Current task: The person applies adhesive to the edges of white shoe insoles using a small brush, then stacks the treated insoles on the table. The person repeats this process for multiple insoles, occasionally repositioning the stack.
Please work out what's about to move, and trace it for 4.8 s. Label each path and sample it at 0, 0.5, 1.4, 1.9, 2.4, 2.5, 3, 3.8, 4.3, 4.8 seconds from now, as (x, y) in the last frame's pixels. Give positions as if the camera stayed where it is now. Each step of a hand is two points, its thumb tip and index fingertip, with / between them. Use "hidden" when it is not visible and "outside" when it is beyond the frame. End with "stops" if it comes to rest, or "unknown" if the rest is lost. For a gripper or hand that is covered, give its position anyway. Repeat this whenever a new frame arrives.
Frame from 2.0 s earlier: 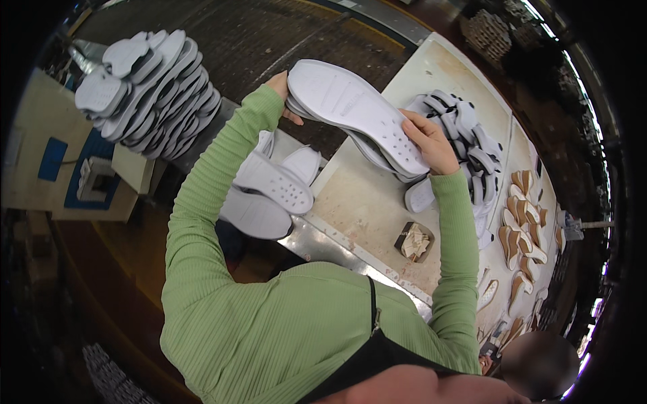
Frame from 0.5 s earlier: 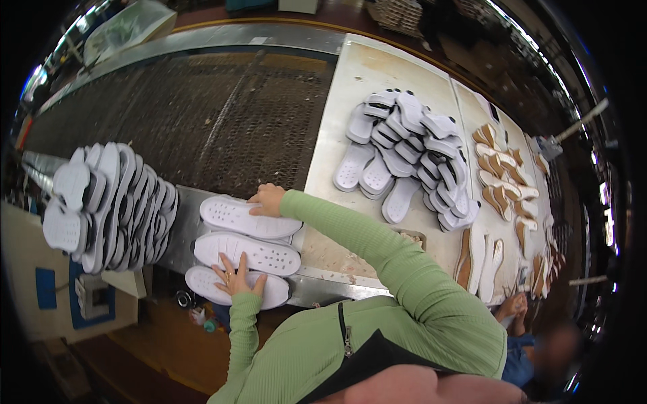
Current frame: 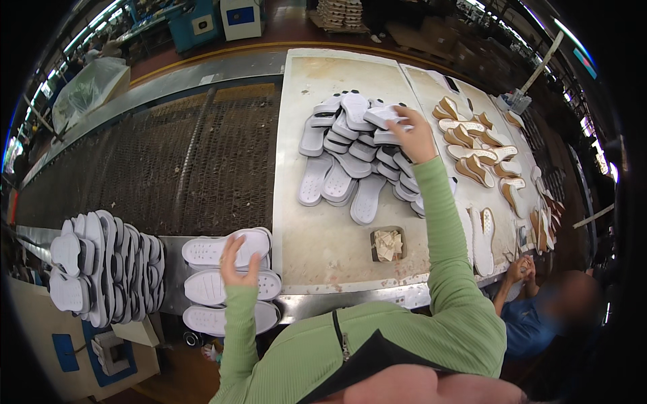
white shoe sole: (385, 117) (387, 115) (339, 96) (262, 139) (294, 150) (310, 153) (320, 257) (227, 282) (224, 287) hidden
white shoe sole: hidden hidden hidden (333, 101) (450, 109) (450, 142) (318, 242) (217, 277) stops
left hand: (258, 257)/(245, 238) (378, 120)/(370, 134) (348, 133)/(322, 115) (269, 172)/(249, 158) (290, 194)/(274, 171) (293, 195)/(281, 173) (248, 233)/(270, 233) (213, 275)/(206, 266) (208, 281)/(192, 269) (334, 222)/(330, 196)
right hand: (388, 124)/(395, 111) (409, 112)/(414, 123) (383, 98)/(394, 95) (343, 93)/(342, 81) (460, 146)/(462, 133) (451, 157)/(454, 143) (355, 218)/(336, 210) (313, 274)/(305, 250) (401, 212)/(395, 200) (420, 163)/(415, 164)

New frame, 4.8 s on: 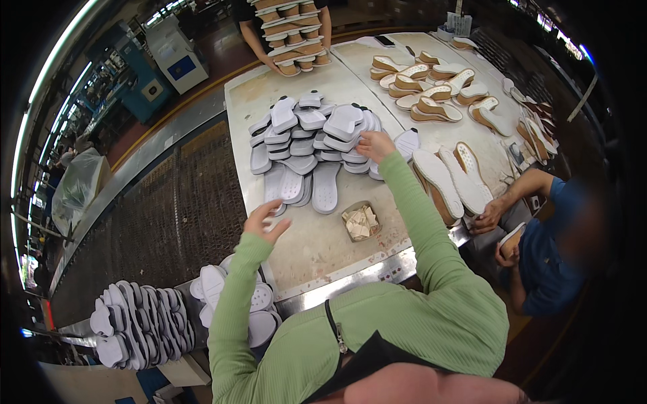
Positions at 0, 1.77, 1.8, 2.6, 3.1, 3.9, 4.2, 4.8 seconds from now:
white shoe sole: (213, 288) (213, 288) (213, 288) (224, 305) stops
pair of white shoe soles: (344, 122) (263, 278) (267, 268) (245, 301) (242, 296) stops
pair of white shoe soles: hidden (359, 137) (359, 137) (359, 137) (359, 137) (355, 159) (338, 197) (314, 258)
left hand: (287, 223)/(278, 202) (250, 296)/(261, 281) (250, 299)/(259, 283) (226, 316)/(218, 313) (210, 321)/(205, 317) (311, 238)/(308, 226) (317, 238)/(319, 232) (254, 264)/(268, 264)
right hand: (361, 133)/(361, 135) (281, 219)/(278, 188) (282, 220)/(286, 185) (259, 302)/(262, 271) (298, 230)/(302, 214) (354, 191)/(360, 172) (350, 209)/(351, 198) (338, 239)/(319, 228)

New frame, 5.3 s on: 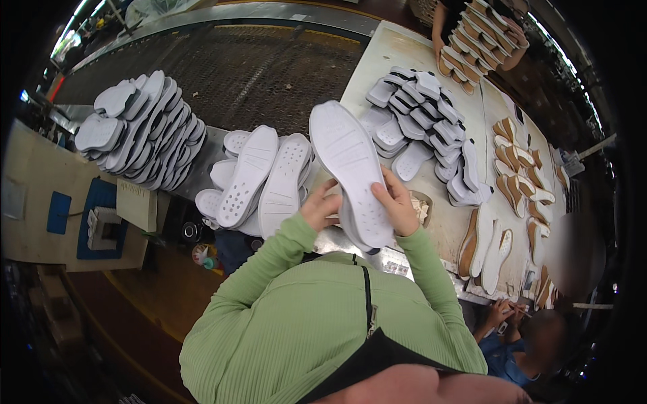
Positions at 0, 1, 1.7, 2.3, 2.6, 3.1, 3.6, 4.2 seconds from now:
pair of white shoe soles: (352, 175) (216, 173) (209, 172) (213, 168) stops
pair of white shoe soles: (468, 168) (468, 168) (468, 168) (463, 166) (468, 173) (438, 162) (421, 189) (328, 194)
left hand: (332, 187)/(332, 177) (205, 171)/(201, 159) (201, 174)/(199, 167) (217, 155)/(210, 136) (298, 163)/(298, 138) (408, 180)/(410, 176) (341, 168)/(345, 170) (223, 171)/(235, 169)
right hand: (372, 188)/(368, 166) (313, 184)/(311, 154) (423, 182)/(425, 172) (460, 177)/(463, 185) (462, 187)/(465, 185) (432, 208)/(457, 195) (467, 210)/(470, 186) (350, 189)/(339, 176)

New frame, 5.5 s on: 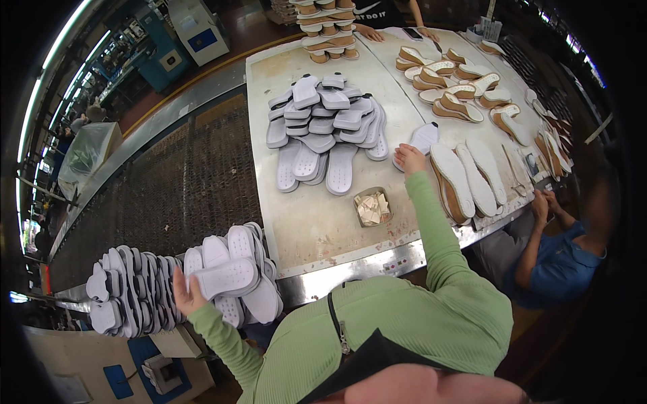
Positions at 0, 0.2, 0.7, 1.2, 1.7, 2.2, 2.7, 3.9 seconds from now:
pair of white shoe soles: (224, 279) (201, 284) (201, 284) (201, 284) (201, 284) (201, 284) (201, 284) (213, 285)
white shoe sole: (334, 82) (334, 82) (334, 81) (335, 68) (272, 131) (245, 195) (299, 253) (216, 239)
white shoe sole: (335, 99) (335, 99) (335, 99) (335, 99) (332, 98) (359, 111) (318, 200) (214, 227)
left hand: (192, 277)/(177, 267) (234, 241)/(220, 224) (291, 192)/(285, 176) (316, 162)/(311, 147) (269, 158)/(264, 148) (210, 220)/(236, 207) (243, 253)/(278, 253) (240, 293)/(210, 305)
right hand: (399, 145)/(398, 142) (372, 115)/(371, 113) (342, 85)/(347, 81) (331, 89)/(338, 81) (339, 97)/(349, 91) (374, 115)/(378, 107) (362, 175)/(346, 169) (205, 229)/(202, 218)

